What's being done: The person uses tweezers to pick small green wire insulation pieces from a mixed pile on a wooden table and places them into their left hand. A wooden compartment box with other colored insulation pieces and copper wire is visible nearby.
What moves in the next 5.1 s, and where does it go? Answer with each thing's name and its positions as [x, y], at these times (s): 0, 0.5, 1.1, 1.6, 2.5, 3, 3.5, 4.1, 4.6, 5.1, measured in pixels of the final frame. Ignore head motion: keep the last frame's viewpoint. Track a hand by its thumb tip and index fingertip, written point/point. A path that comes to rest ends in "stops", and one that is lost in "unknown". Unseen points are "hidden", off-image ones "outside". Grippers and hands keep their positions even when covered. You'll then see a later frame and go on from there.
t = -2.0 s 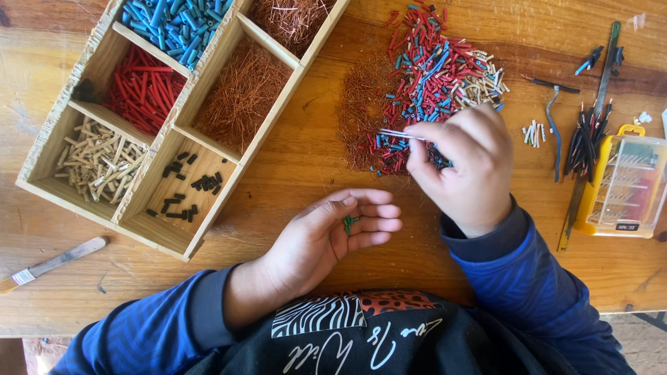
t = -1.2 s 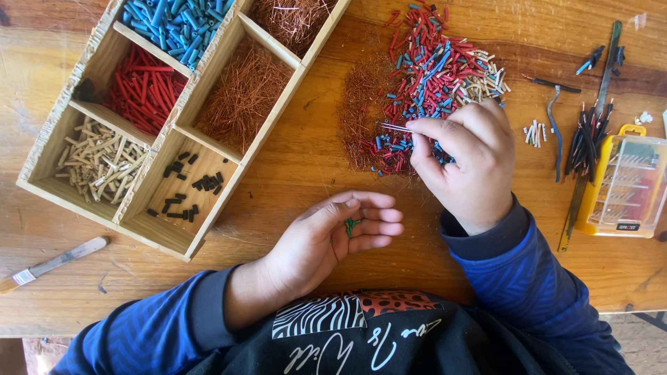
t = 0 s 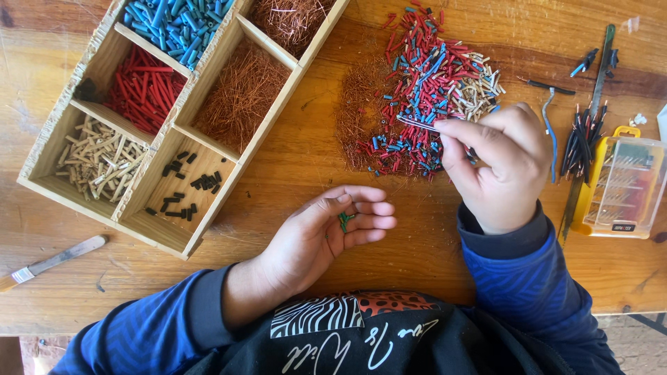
metal tweezers: [422, 125] [419, 141] [399, 135] [397, 135] [434, 135] [565, 149] [524, 166] [429, 132] [425, 152] [422, 152]
right hand: [448, 127]/[440, 122] [447, 146]/[429, 148] [414, 136]/[407, 134] [409, 134]/[404, 133] [464, 146]/[458, 140] [584, 160]/[584, 155] [545, 177]/[547, 172] [443, 137]/[443, 133] [439, 152]/[435, 149] [438, 151]/[435, 150]

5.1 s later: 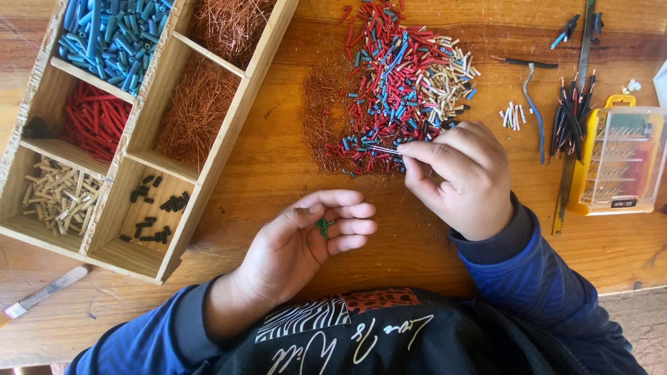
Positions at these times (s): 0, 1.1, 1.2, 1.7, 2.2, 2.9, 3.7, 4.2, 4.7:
metal tweezers: [392, 151] [382, 151] [380, 151] [388, 186] [389, 139] [400, 144] [400, 147] [424, 157] [414, 143]
left hand: [318, 214]/[358, 198] [318, 208]/[358, 197] [319, 211]/[359, 199] [310, 193]/[351, 175] [318, 199]/[356, 190] [320, 203]/[358, 195] [314, 200]/[352, 189] [315, 197]/[353, 185] [319, 202]/[359, 194]
right hand: [409, 148]/[403, 148] [399, 145]/[391, 148] [395, 145]/[390, 147] [411, 179]/[406, 177] [401, 137]/[397, 136] [419, 144]/[408, 143] [424, 141]/[420, 142] [450, 148]/[445, 148] [437, 140]/[431, 138]

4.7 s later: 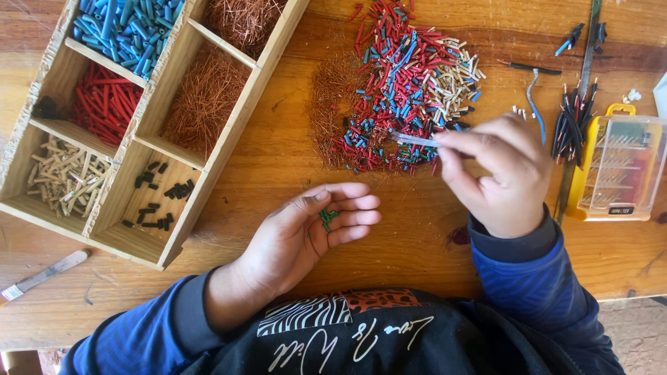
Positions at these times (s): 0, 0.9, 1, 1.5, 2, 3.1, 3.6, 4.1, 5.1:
metal tweezers: [421, 141] [413, 153] [409, 153] [415, 151] [449, 163] [411, 149] [411, 149] [415, 160] [399, 166]
right hand: [443, 139]/[438, 136] [430, 151]/[424, 150] [426, 151]/[421, 151] [433, 148]/[426, 150] [472, 153]/[474, 151] [429, 147]/[422, 147] [432, 149]/[423, 148] [441, 150]/[439, 152] [418, 167]/[411, 166]

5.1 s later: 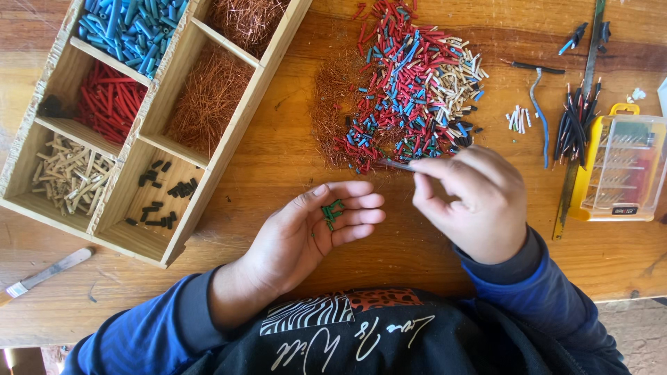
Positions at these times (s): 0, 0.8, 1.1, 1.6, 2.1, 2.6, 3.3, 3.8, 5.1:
metal tweezers: [402, 166] [417, 158] [399, 189] [421, 156] [414, 160] [421, 163] [418, 164] [419, 158] [410, 186]
left hand: [324, 189]/[369, 188] [323, 188]/[366, 179] [323, 187]/[367, 172] [330, 193]/[355, 177] [326, 192]/[356, 176] [326, 193]/[356, 179] [321, 187]/[361, 177] [324, 190]/[364, 184] [324, 187]/[365, 181]
right hand: [421, 167]/[414, 165] [445, 156]/[440, 154] [429, 185]/[421, 184] [443, 157]/[439, 156] [432, 159]/[426, 159] [436, 165]/[431, 162] [446, 159]/[439, 162] [435, 155]/[431, 158] [436, 178]/[434, 175]

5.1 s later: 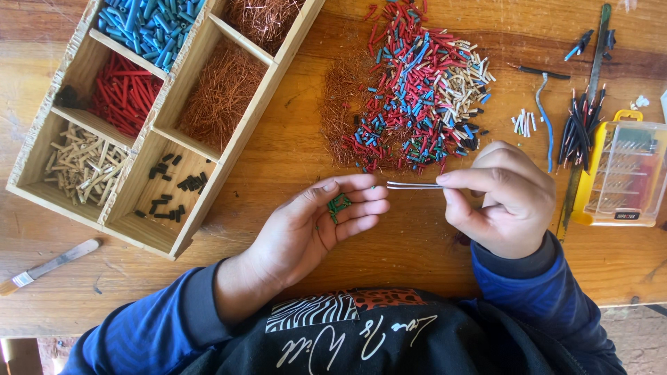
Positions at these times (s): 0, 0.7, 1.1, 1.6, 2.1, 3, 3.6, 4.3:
metal tweezers: [418, 185] [421, 159] [422, 157] [393, 196] [417, 160] [409, 186] [425, 153] [430, 152]
bunch of green insulation pieces: [338, 205] [332, 203] [329, 202] [337, 202] [321, 196] [330, 197] stops
left hand: [333, 185]/[373, 180] [318, 177]/[315, 212] [316, 178]/[354, 180] [326, 172]/[374, 165] [297, 164]/[349, 163] [320, 174]/[364, 160] [316, 174]/[362, 167] [319, 177]/[363, 171]
right hand: [444, 178]/[442, 175] [441, 156]/[437, 158] [442, 153]/[440, 156] [417, 193]/[415, 188] [436, 160]/[428, 158] [439, 180]/[435, 180] [439, 151]/[431, 151] [447, 153]/[438, 151]

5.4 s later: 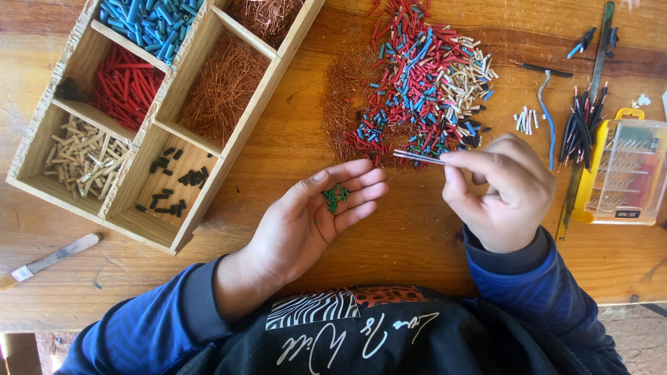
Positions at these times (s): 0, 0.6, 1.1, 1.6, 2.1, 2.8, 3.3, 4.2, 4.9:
metal tweezers: [422, 157] [419, 152] [420, 151] [418, 151] [414, 165] [411, 144] [433, 136] [432, 142] [422, 146]
right hand: [452, 155]/[445, 156] [436, 152]/[429, 152] [437, 151]/[432, 150] [435, 149]/[429, 149] [442, 160]/[437, 162] [437, 147]/[427, 141] [456, 138]/[446, 134] [456, 143]/[448, 139] [444, 148]/[433, 145]

